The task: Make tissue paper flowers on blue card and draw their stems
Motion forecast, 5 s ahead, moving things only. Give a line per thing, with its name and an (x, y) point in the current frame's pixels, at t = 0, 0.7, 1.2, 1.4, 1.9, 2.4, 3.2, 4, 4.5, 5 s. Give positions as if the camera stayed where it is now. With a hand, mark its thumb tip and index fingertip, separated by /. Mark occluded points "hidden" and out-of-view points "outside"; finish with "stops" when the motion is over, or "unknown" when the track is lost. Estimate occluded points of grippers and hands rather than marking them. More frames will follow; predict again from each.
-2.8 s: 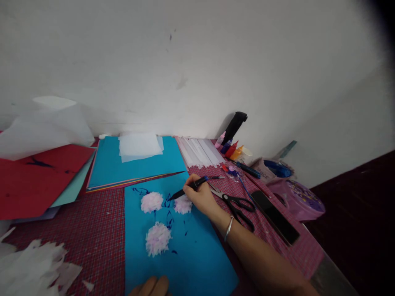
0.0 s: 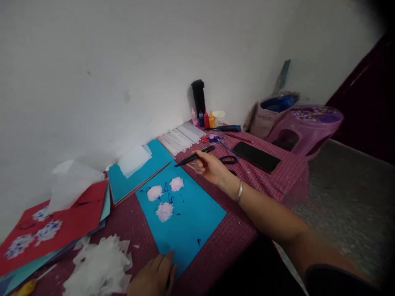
blue card with tissue flowers: (177, 213) (177, 213) (164, 214) (158, 214) (139, 191) (146, 198) (149, 199) (146, 201) (146, 203) (181, 233)
black marker pen with blue tip: (195, 156) (196, 169) (200, 175) (202, 167) (193, 162) (190, 164) (193, 171) (196, 173) (191, 175) (177, 182)
black marker cap: hidden (141, 282) (127, 263) (123, 257) (115, 225) (119, 231) (124, 226) (121, 229) (122, 231) (142, 240)
left hand: (173, 267)/(174, 255) (150, 264)/(152, 250) unknown
right hand: (196, 152)/(194, 156) (193, 165)/(195, 172) (200, 168)/(204, 174) (202, 162)/(205, 169) (194, 156)/(195, 159) (192, 160)/(195, 164) (194, 164)/(193, 169) (194, 167)/(194, 170) (191, 169)/(191, 172) (176, 180)/(179, 178)

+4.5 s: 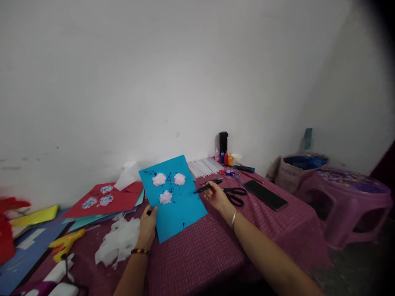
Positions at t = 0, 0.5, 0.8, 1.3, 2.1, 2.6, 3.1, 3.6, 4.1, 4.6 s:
blue card with tissue flowers: (172, 197) (190, 227) (190, 238) (193, 236) stops
black marker pen with blue tip: (207, 187) (199, 184) (190, 190) (187, 200) (188, 202) (187, 205) (190, 201) (194, 199) (192, 204) (193, 202)
black marker cap: (149, 212) (161, 223) (165, 246) (165, 248) (164, 253) stops
left hand: (156, 204)/(158, 204) (171, 224)/(172, 218) (166, 241)/(168, 233) (165, 244)/(167, 235) (165, 246)/(168, 238) (164, 245)/(169, 238) stops
right hand: (208, 182)/(207, 185) (199, 181)/(200, 182) (188, 187)/(190, 189) (185, 201)/(186, 202) (183, 203)/(187, 207) (183, 205)/(184, 206) (187, 200)/(186, 203) (191, 192)/(191, 197) (191, 205)/(190, 203) (191, 201)/(191, 201)

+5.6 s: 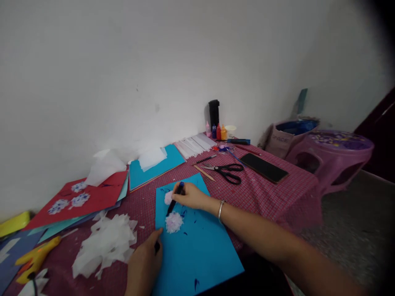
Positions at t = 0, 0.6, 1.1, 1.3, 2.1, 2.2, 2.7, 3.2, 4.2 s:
black marker pen with blue tip: (175, 198) (172, 201) (172, 197) (172, 196) (173, 198) (175, 197) (180, 196) (188, 173) (192, 165)
black marker cap: (157, 247) (159, 246) (158, 246) (159, 246) (158, 246) (159, 246) (157, 247) (155, 249) (137, 240)
left hand: (156, 239)/(161, 229) (158, 240)/(162, 229) (157, 240)/(162, 229) (157, 240)/(162, 230) (158, 239)/(161, 229) (158, 239)/(161, 229) (157, 239)/(161, 229) (155, 240)/(161, 230) (147, 231)/(145, 223)
right hand: (172, 196)/(174, 198) (167, 204)/(168, 202) (169, 197)/(171, 197) (168, 197)/(170, 196) (170, 197)/(172, 198) (172, 196)/(174, 197) (177, 194)/(181, 196) (190, 168)/(192, 170) (200, 162)/(200, 162)

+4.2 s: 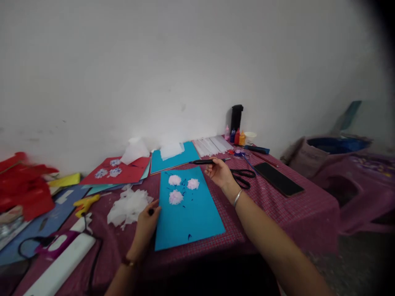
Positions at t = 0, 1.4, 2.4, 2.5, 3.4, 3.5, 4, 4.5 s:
blue card with tissue flowers: (186, 202) (177, 176) (183, 185) (183, 187) (188, 205) stops
black marker pen with blue tip: (205, 162) (209, 159) (207, 162) (207, 163) (200, 173) stops
black marker cap: (151, 211) (155, 185) (155, 186) (156, 187) (165, 196) stops
left hand: (160, 206)/(159, 202) (160, 180)/(161, 180) (164, 182)/(164, 185) (165, 184)/(165, 186) unknown
right hand: (212, 161)/(212, 160) (216, 158)/(217, 159) (209, 159)/(211, 160) (208, 160)/(210, 160) (199, 166)/(202, 169) (198, 167)/(202, 169) (197, 170)/(199, 173) (198, 169)/(200, 172)

